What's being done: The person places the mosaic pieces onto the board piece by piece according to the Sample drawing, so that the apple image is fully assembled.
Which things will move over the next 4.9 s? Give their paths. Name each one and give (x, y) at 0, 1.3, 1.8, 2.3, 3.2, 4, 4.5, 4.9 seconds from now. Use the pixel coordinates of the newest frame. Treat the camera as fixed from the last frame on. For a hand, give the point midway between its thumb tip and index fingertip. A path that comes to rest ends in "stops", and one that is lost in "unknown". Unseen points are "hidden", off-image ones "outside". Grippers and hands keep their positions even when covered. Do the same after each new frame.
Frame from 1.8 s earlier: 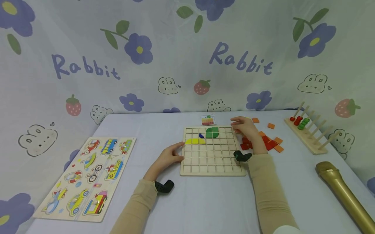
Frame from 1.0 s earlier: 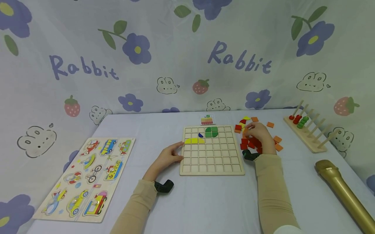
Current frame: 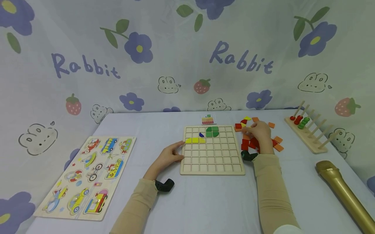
yellow square tile: (244, 131) (209, 140) stops
yellow square tile: (244, 125) (244, 125) (244, 125) (244, 125) (244, 127) (244, 127) (221, 131) (216, 140)
right hand: (246, 130) (205, 139) (204, 140) (206, 140) (240, 127) (242, 125) (220, 131) (214, 140)

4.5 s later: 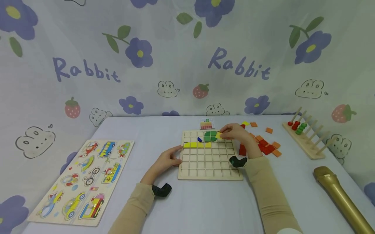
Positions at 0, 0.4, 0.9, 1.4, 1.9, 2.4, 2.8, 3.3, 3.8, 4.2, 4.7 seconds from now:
yellow square tile: (219, 135) (214, 144) stops
yellow quarter-circle tile: (246, 123) (246, 123) (246, 123) (245, 123) (244, 124) (248, 126) (230, 130) (221, 144) stops
right hand: (218, 134) (212, 143) (212, 144) (239, 125) (244, 124) (245, 128) (229, 129) (220, 142) (221, 145) (239, 132) (247, 129)

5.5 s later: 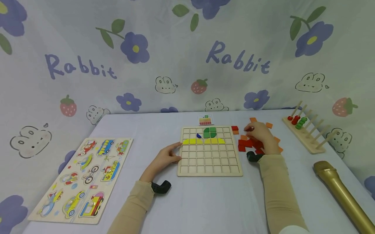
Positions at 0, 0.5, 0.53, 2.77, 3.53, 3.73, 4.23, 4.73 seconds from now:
orange square tile: hidden hidden hidden (280, 151) (251, 139) (243, 135) (223, 153) (223, 154)
right hand: (244, 132) (245, 133) (245, 133) (277, 148) unknown

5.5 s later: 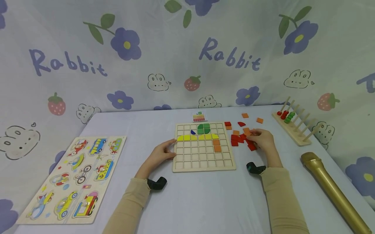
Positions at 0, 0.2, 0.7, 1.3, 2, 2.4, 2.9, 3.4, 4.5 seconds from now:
orange square tile: (248, 133) (233, 132) (210, 142) stops
orange square tile: hidden hidden (236, 133) (236, 133) (236, 133) (235, 134) (213, 146) (210, 149) (210, 150)
right hand: (246, 134) (230, 134) (207, 143) (209, 142) (236, 134) (235, 133) (212, 143) (208, 148) (248, 136)

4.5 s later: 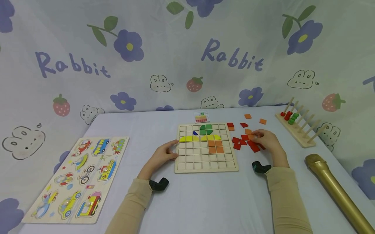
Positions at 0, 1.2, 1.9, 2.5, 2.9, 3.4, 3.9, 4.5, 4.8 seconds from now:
orange square tile: (251, 136) (231, 133) (204, 144) stops
orange square tile: hidden hidden (250, 132) (250, 132) (250, 132) (249, 133) (220, 137) (205, 151) (204, 151)
right hand: (251, 137) (229, 132) (202, 143) (213, 134) (246, 129) (247, 132) (216, 139) (201, 155) (200, 155)

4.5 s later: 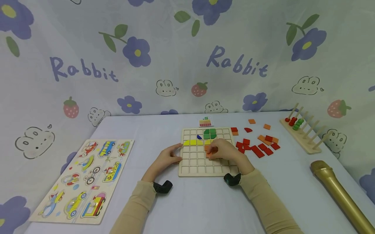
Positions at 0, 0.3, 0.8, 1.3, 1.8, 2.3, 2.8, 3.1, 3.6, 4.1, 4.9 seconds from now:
orange square tile: (275, 140) (275, 140) (275, 140) (275, 140) (275, 141) (275, 137) (251, 132) (231, 134) (209, 145) (201, 147) (200, 148)
right hand: (205, 158) (204, 158) (225, 140) (268, 137) (274, 140) (274, 135) (252, 130) (231, 133) (208, 143) (198, 146) (199, 145)

